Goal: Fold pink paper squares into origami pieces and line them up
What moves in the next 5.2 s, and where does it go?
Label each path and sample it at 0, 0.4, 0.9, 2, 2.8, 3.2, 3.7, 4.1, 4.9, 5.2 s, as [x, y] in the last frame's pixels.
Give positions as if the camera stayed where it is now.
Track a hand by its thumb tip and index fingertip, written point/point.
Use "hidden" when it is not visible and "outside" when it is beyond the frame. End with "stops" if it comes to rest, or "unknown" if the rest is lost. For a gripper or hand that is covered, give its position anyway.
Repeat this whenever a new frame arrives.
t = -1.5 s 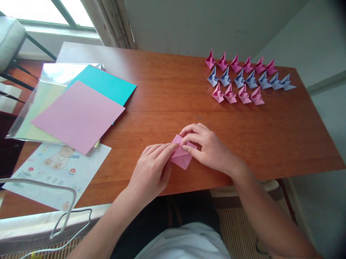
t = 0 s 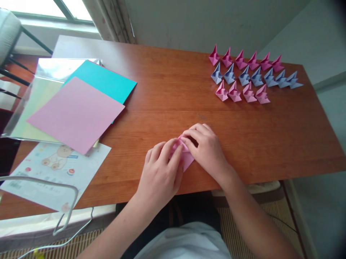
left hand: [178, 162]/[182, 147] [179, 163]/[183, 146] [190, 172]/[189, 150] [191, 172]/[190, 149] [191, 172]/[189, 150] [190, 172]/[190, 149] [199, 189]/[201, 165] [198, 175]/[191, 151] stops
right hand: [183, 137]/[182, 140] [183, 137]/[181, 141] [184, 136]/[182, 141] [183, 136]/[181, 138] [187, 135]/[183, 133] [184, 136]/[182, 135] stops

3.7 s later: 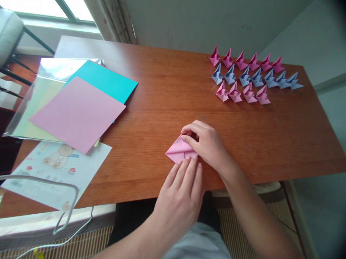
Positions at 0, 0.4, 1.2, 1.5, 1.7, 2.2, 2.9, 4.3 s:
small folded pink origami paper: [182, 150] [182, 149] [181, 148] [182, 148] [183, 147] [182, 147] [184, 152] [191, 146]
left hand: [199, 189]/[202, 165] [198, 174]/[191, 150] [198, 175]/[190, 152] [198, 174]/[190, 151] [200, 175]/[191, 151] [206, 177]/[198, 150] [185, 177]/[179, 155] [187, 157]/[187, 144]
right hand: [183, 136]/[182, 137] [184, 136]/[183, 137] [183, 136]/[182, 137] [184, 135]/[183, 137] [198, 130]/[192, 131] [207, 140]/[200, 139] [194, 145]/[191, 140] [191, 164]/[183, 161]

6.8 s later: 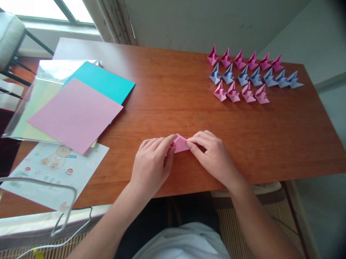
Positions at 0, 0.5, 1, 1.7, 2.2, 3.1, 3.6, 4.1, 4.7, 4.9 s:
small folded pink origami paper: [180, 145] [180, 145] [180, 145] [180, 144] [180, 145] [183, 147] [182, 151] [182, 151] [183, 156] [183, 156]
left hand: [173, 147]/[177, 139] [172, 146]/[178, 138] [173, 146]/[178, 140] [172, 148]/[180, 139] [172, 147]/[178, 137] [169, 153]/[182, 144] [168, 155]/[182, 142] [174, 155]/[182, 144] [174, 158]/[179, 158] [175, 158]/[179, 158]
right hand: [188, 143]/[185, 148] [186, 141]/[186, 143] [184, 141]/[187, 143] [183, 139]/[186, 143] [189, 145]/[187, 146] [187, 159]/[183, 161] [185, 148]/[181, 149] [185, 147]/[184, 149] [182, 170]/[181, 163] [186, 166]/[179, 162]

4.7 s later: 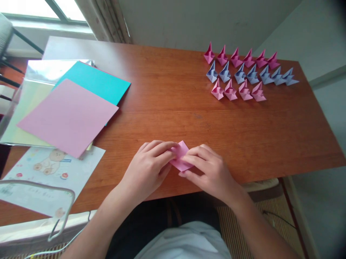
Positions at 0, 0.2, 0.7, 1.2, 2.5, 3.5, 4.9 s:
small folded pink origami paper: [181, 156] [181, 156] [179, 159] [179, 158] [182, 151] [182, 151] [180, 149]
left hand: [172, 159]/[177, 159] [173, 159]/[177, 159] [161, 163]/[177, 159] [162, 161]/[178, 159] [181, 158]/[179, 154] [175, 154]/[180, 145] [183, 178]/[190, 154]
right hand: [181, 171]/[180, 164] [185, 166]/[178, 163] [183, 170]/[175, 172] [180, 175]/[176, 176] [195, 157]/[198, 162] [187, 146]/[187, 150] [188, 145]/[188, 149]

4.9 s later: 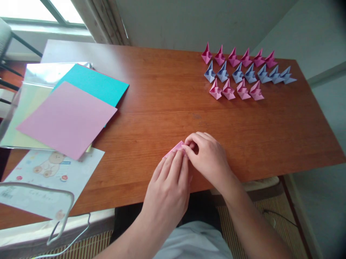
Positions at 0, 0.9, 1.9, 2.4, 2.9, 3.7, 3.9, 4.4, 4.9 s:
left hand: [182, 178]/[190, 153] [185, 174]/[187, 157] [185, 174]/[187, 157] [184, 174]/[186, 155] [184, 175]/[187, 155] [197, 205]/[193, 156] [197, 203]/[199, 157] [163, 155]/[166, 153] [171, 154]/[170, 153]
right hand: [187, 145]/[188, 149] [184, 144]/[180, 145] [184, 144]/[184, 145] [185, 143]/[185, 145] stops

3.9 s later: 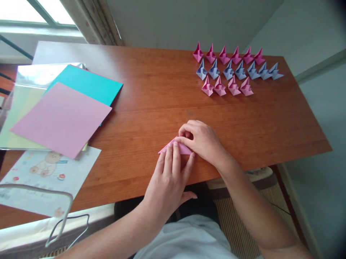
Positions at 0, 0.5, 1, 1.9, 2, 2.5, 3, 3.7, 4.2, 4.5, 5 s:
left hand: [194, 196]/[194, 151] [158, 151]/[162, 148] [166, 150]/[165, 149] [193, 183]/[181, 156] [193, 183]/[181, 156] [193, 183]/[182, 155] [182, 182]/[174, 155] [168, 174]/[160, 149] [192, 184]/[178, 152] [193, 192]/[188, 150] [178, 156]/[178, 140]
right hand: [178, 138]/[182, 140] [177, 139]/[182, 141] [177, 138]/[182, 141] [177, 138]/[182, 141] [178, 138]/[181, 141] [178, 140]/[181, 142] [178, 140]/[179, 141] [178, 141]/[180, 142] [178, 140]/[182, 141] [179, 138]/[182, 141] [191, 130]/[186, 131]

